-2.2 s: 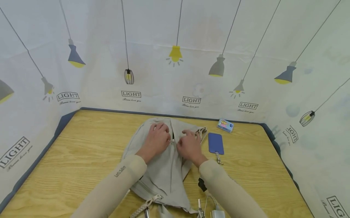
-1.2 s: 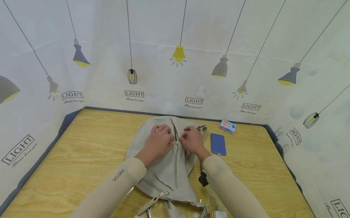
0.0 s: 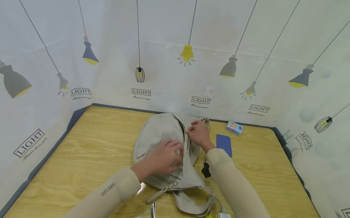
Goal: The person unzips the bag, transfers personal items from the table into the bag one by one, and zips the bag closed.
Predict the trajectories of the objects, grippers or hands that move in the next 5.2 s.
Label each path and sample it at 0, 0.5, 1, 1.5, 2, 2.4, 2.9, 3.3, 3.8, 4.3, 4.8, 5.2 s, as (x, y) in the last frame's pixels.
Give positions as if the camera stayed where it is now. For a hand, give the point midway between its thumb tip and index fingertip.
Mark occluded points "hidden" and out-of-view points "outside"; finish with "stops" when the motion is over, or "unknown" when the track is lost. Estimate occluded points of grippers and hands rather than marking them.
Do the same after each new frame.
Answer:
beige shoulder bag: (171, 153) (171, 153) (170, 152) (170, 154) (171, 155) (171, 154) (170, 154) (169, 140) (173, 126) (169, 133) stops
left hand: (180, 162) (178, 163) (179, 166) (177, 155) (179, 135) (178, 140) (174, 137) (164, 115) (147, 110) (142, 117) (144, 118) (145, 119)
right hand: (188, 131) (188, 131) (188, 134) (187, 143) (189, 138) (188, 140) (186, 147) (190, 127) (194, 107) (189, 115) (191, 118) (193, 122)

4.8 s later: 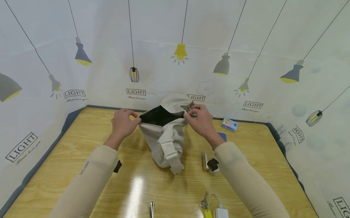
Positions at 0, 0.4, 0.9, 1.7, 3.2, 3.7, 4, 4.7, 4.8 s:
beige shoulder bag: (166, 133) (166, 133) (166, 133) (166, 133) (167, 124) (166, 132) stops
right hand: (186, 116) (189, 121) (193, 142) (179, 181) (153, 155) (148, 184) (152, 194) (151, 201) (149, 199)

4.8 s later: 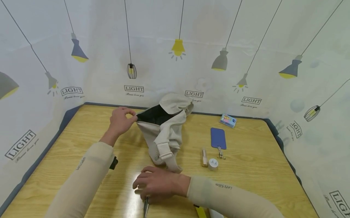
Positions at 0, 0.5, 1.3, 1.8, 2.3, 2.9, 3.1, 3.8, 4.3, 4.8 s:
silver pen: (146, 207) (138, 190) (154, 122) (160, 118) hidden hidden hidden hidden hidden hidden
right hand: (148, 195) (141, 179) (161, 119) (165, 115) (164, 118) (181, 108) (192, 109) (213, 124) (218, 134) (217, 139)

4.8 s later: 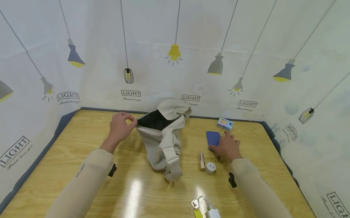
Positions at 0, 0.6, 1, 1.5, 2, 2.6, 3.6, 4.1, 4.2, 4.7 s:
beige shoulder bag: (161, 136) (162, 136) (162, 136) (163, 136) (163, 136) (163, 139) (162, 140) stops
blue card holder with clip: (213, 140) (208, 140) (207, 138) (206, 125) (188, 96) (157, 110) (163, 118) (159, 121) (160, 122) hidden
left hand: (137, 122) (138, 121) (138, 121) (139, 121) (142, 118) (144, 116) (147, 112) (152, 111) stops
right hand: (214, 143) (213, 145) (212, 141) (213, 126) (194, 101) (165, 111) (170, 123) (165, 128) (165, 128) (172, 119)

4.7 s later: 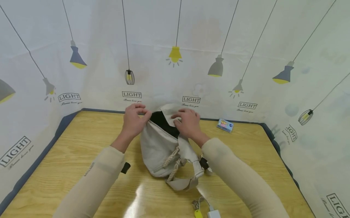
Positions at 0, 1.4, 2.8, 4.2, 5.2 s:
light blue tissue pack: (225, 125) (225, 125) (225, 125) (220, 133) (219, 134)
right hand: (173, 119) (192, 120) (224, 130) (220, 132) (219, 134)

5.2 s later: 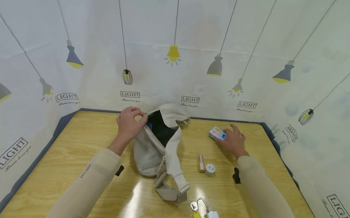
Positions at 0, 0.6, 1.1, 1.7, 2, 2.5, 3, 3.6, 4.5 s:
light blue tissue pack: (218, 134) (201, 121) (181, 116) (160, 126) (158, 129) (158, 135) stops
right hand: (218, 134) (202, 122) (183, 117) (163, 125) (161, 128) (162, 129) (177, 121) (198, 138) (199, 158)

